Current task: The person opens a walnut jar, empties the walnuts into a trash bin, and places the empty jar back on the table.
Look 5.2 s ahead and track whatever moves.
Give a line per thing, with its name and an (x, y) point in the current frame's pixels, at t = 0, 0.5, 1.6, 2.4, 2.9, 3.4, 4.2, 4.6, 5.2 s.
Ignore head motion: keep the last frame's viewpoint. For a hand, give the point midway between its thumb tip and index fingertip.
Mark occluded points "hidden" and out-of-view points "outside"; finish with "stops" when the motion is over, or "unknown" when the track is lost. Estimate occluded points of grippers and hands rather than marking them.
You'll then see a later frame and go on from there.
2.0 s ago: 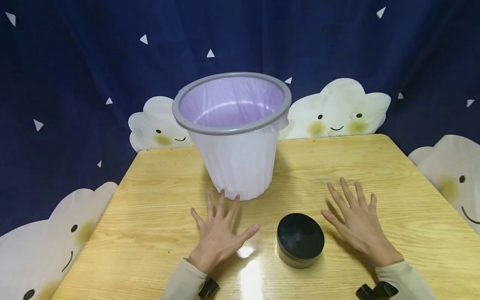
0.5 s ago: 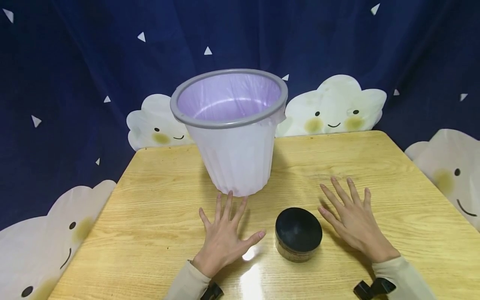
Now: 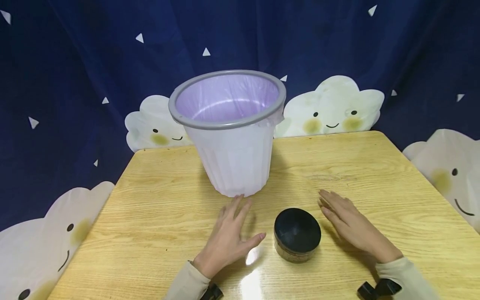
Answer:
walnut jar with black lid: (297, 235) (297, 235) (299, 237) (303, 224) (296, 222) stops
left hand: (261, 215) (281, 221) (306, 235) (304, 225) stops
right hand: (322, 201) (317, 225) (299, 235) (302, 223) (296, 222) (299, 224) stops

